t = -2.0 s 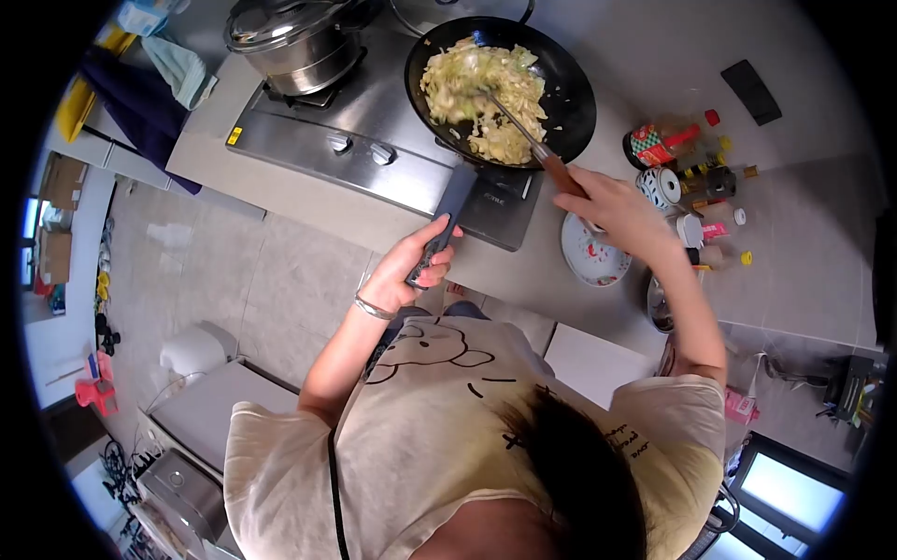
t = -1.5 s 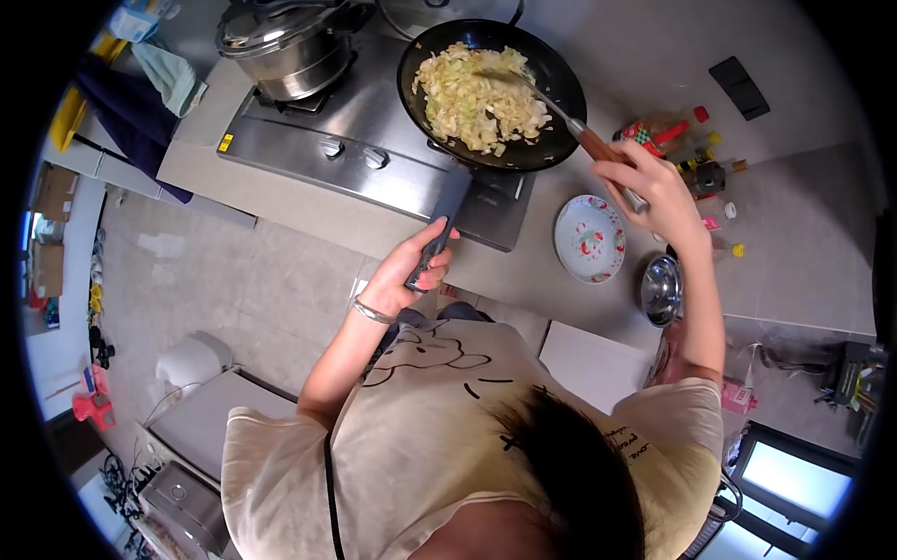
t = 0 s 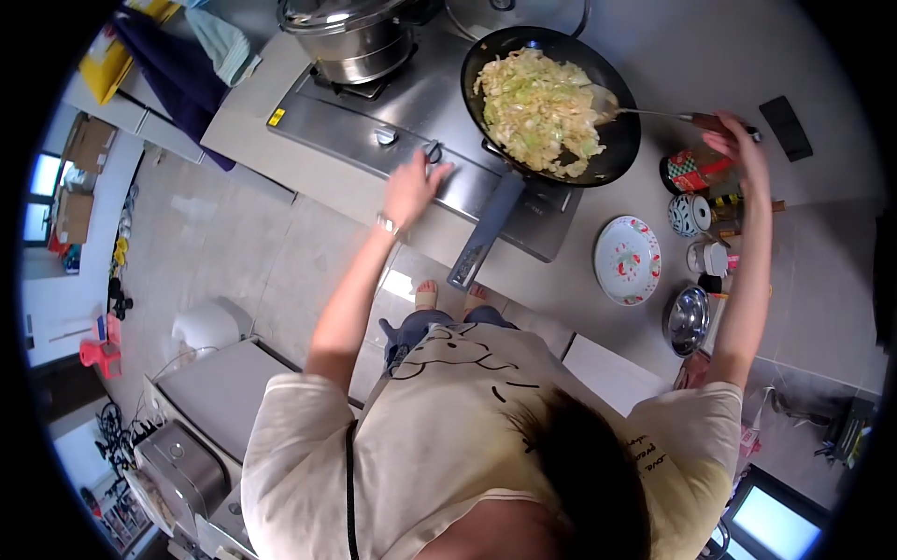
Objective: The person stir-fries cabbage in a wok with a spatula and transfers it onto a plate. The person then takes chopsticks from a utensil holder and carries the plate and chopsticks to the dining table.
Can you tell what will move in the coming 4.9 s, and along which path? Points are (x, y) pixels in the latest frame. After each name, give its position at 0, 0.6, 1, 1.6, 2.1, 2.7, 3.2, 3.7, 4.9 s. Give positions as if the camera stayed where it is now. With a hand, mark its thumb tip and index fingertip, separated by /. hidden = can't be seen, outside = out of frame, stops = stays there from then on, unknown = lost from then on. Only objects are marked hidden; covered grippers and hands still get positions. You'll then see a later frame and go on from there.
metal spatula with wooden handle: (670, 116) (660, 92) (606, 123) (643, 168) (664, 183) (672, 127) (656, 125) (604, 111) (627, 156)
left hand: (446, 165)/(426, 164) (509, 225)/(518, 244) (502, 225)/(502, 240) stops
right hand: (726, 117)/(715, 112) (704, 115)/(696, 105) (660, 173)/(646, 161) (697, 239)/(685, 221) (731, 243)/(716, 233) (724, 127)/(712, 125) (701, 168)/(696, 153) (654, 163)/(638, 146) (674, 227)/(657, 204)

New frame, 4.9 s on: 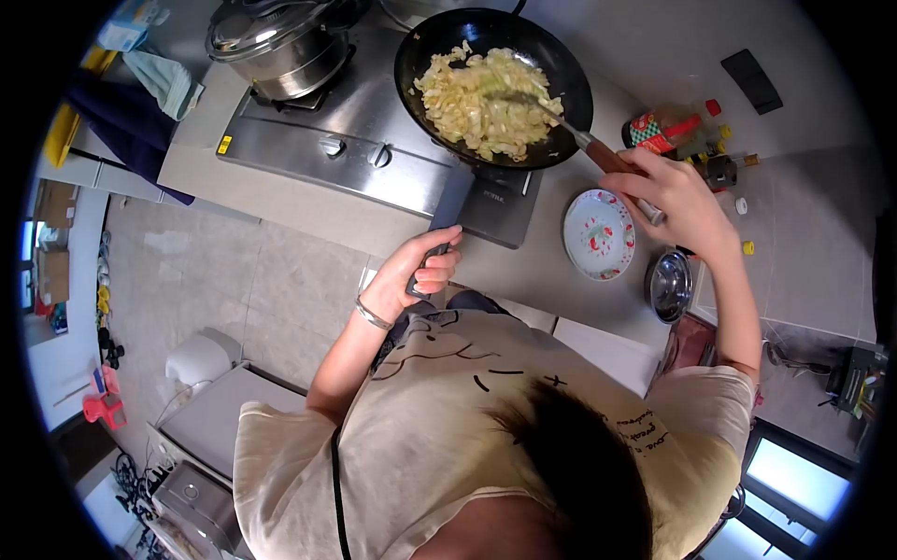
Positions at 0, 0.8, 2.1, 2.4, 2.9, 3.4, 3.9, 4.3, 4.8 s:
black wok with grey handle: (493, 88) (498, 89) (586, 142) (602, 156) (617, 173) (629, 193) (591, 156) (573, 153) (569, 154)
metal spatula with wooden handle: (577, 136) (625, 103) (704, 179) (644, 204) (671, 241) (708, 265) (707, 304) (677, 297) (707, 287)
stir-fried cabbage: (486, 102) (496, 101) (579, 165) (581, 169) (607, 190) (633, 220) (579, 173) (563, 170) (558, 173)
left hand: (452, 229)/(452, 242) (450, 235)/(448, 240) (462, 323)/(475, 309) (481, 315)/(495, 304) (485, 304)/(498, 293) (485, 295)/(504, 288) (445, 273)/(468, 264) (431, 285)/(452, 274) (426, 287)/(456, 278)
right hand: (638, 205)/(616, 184) (674, 145)/(665, 129) (784, 185)/(770, 178) (711, 226)/(694, 215) (727, 284)/(714, 270) (752, 328)/(742, 312) (742, 363)/(735, 348) (720, 315)/(709, 307) (739, 289)/(731, 289)

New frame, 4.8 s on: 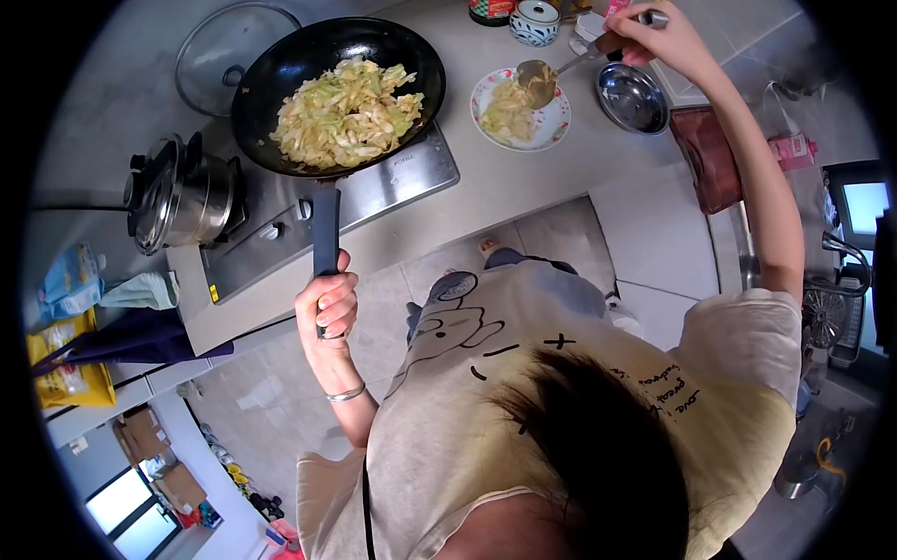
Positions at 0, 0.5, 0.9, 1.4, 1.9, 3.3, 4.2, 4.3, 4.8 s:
black wok with grey handle: (338, 97) (341, 95) (342, 95) (337, 98) (325, 98) (335, 93) (349, 89) (350, 88) (355, 81)
metal spatula with wooden handle: (589, 53) (589, 79) (616, 90) (606, 84) (496, 15) (520, 34) (604, 107) (595, 100) (589, 107)
stir-fried cabbage: (346, 115) (348, 112) (350, 111) (343, 118) (329, 119) (341, 113) (356, 110) (358, 107) (360, 101)
left hand: (332, 277)/(348, 254) (334, 269)/(342, 249) (335, 268)/(340, 252) (338, 273)/(342, 256) (340, 275)/(346, 263) (331, 273)/(337, 255) (331, 261)/(349, 237) (330, 260)/(351, 236) (330, 251)/(353, 227)
right hand: (618, 22)/(617, 32) (646, 54)/(633, 57) (677, 64)/(665, 67) (669, 63)/(658, 62) outside (634, 27)/(611, 26) (666, 98)/(653, 97) (645, 90)/(634, 90) (630, 129)/(626, 117)

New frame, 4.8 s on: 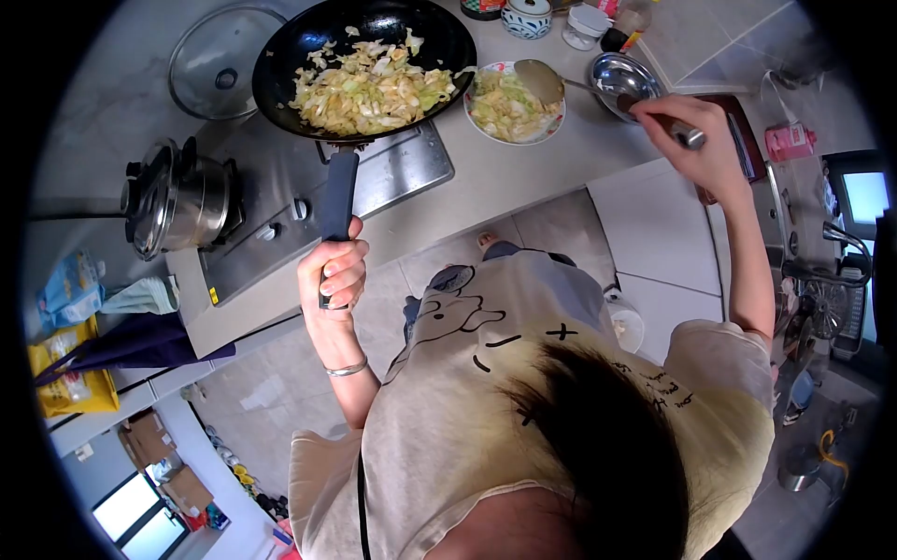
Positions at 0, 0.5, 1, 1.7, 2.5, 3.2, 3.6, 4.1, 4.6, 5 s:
black wok with grey handle: (364, 67) (373, 57) (372, 51) (305, 89) (299, 95) (298, 98) (301, 98) (316, 95) (325, 92) (328, 91)
metal spatula with wooden handle: (608, 95) (608, 88) (622, 92) outside (380, 68) (404, 72) (423, 55) (513, 39) (612, 107) (606, 82)
stir-fried cabbage: (370, 88) (378, 78) (376, 73) (312, 108) (281, 114) (290, 114) (293, 113) (308, 111) (318, 106) (321, 105)
left hand: (340, 245)/(365, 219) (341, 236)/(365, 210) (343, 232)/(367, 206) (331, 252)/(332, 238) (353, 260)/(349, 249) (343, 261)/(338, 254) (337, 260)/(333, 253) (333, 261)/(331, 252) stops
right hand: (650, 119)/(645, 107) (683, 100)/(668, 95) (715, 117)/(697, 110) outside (450, 26)/(437, 34) (492, 35)/(474, 41) (522, 24)/(503, 30) (624, 43)/(602, 40) (692, 123)/(677, 118) (655, 87)/(646, 83)

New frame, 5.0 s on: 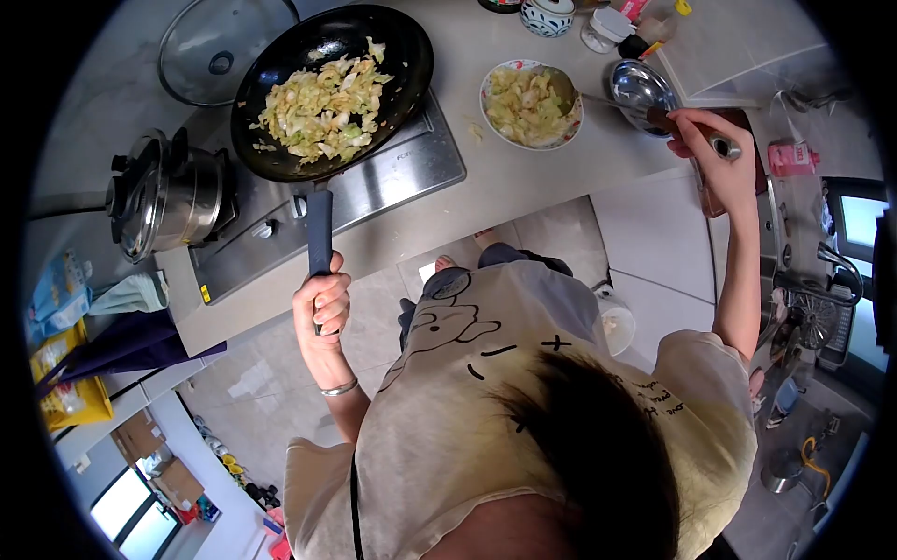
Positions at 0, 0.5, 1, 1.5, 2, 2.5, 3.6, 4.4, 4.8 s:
black wok with grey handle: (332, 92) (331, 93) (328, 97) (299, 106) (264, 127) (259, 131) (293, 104) (493, 39) (531, 43)
metal spatula with wooden handle: (634, 111) (608, 128) (609, 129) (565, 29) (269, 77) (288, 79) (448, 36) (630, 81) (614, 96)
stir-fried cabbage: (324, 108) (323, 107) (318, 111) (296, 125) (262, 145) (249, 157) (318, 115) (563, 81) (575, 93)
left hand: (330, 277)/(334, 261) (330, 275)/(334, 258) (328, 275)/(333, 258) (329, 271)/(328, 261) (331, 272)/(326, 265) (335, 269)/(331, 260) (366, 288)/(358, 285) (490, 272)/(480, 264) (489, 261)/(478, 256)
right hand: (684, 123)/(674, 116) (659, 194)/(649, 179) (672, 201)/(661, 186) (685, 85)/(676, 71) (307, 92)/(297, 86) (351, 59)/(320, 47) (552, 27)/(507, 5) (676, 115)/(667, 84) (646, 143)/(640, 110)

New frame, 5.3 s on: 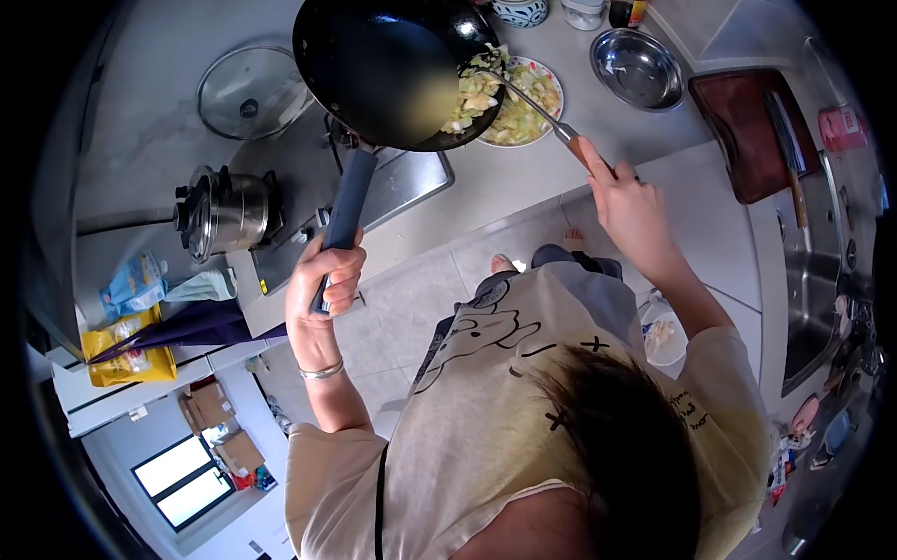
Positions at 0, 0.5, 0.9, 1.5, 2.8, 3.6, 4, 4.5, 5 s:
black wok with grey handle: (399, 63) (400, 53) (392, 54) (395, 50) (384, 46) stops
metal spatula with wooden handle: (552, 120) (592, 139) (590, 103) (566, 100) (606, 119) (601, 98) (609, 109) (604, 100) (605, 109)
stir-fried cabbage: (474, 98) (504, 101) (506, 102) (506, 100) (515, 100) stops
left hand: (351, 252)/(352, 243) (352, 235)/(352, 230) (344, 236)/(347, 230) (340, 231)/(346, 223) (336, 217)/(341, 212) (327, 218)/(336, 211) stops
right hand: (604, 185)/(589, 141) (629, 207)/(628, 168) (643, 163)/(637, 122) (624, 147)/(607, 112) (658, 180)/(655, 146) (648, 158)/(646, 131) (652, 167)/(653, 139) (650, 157)/(650, 130) (655, 169)/(655, 141)

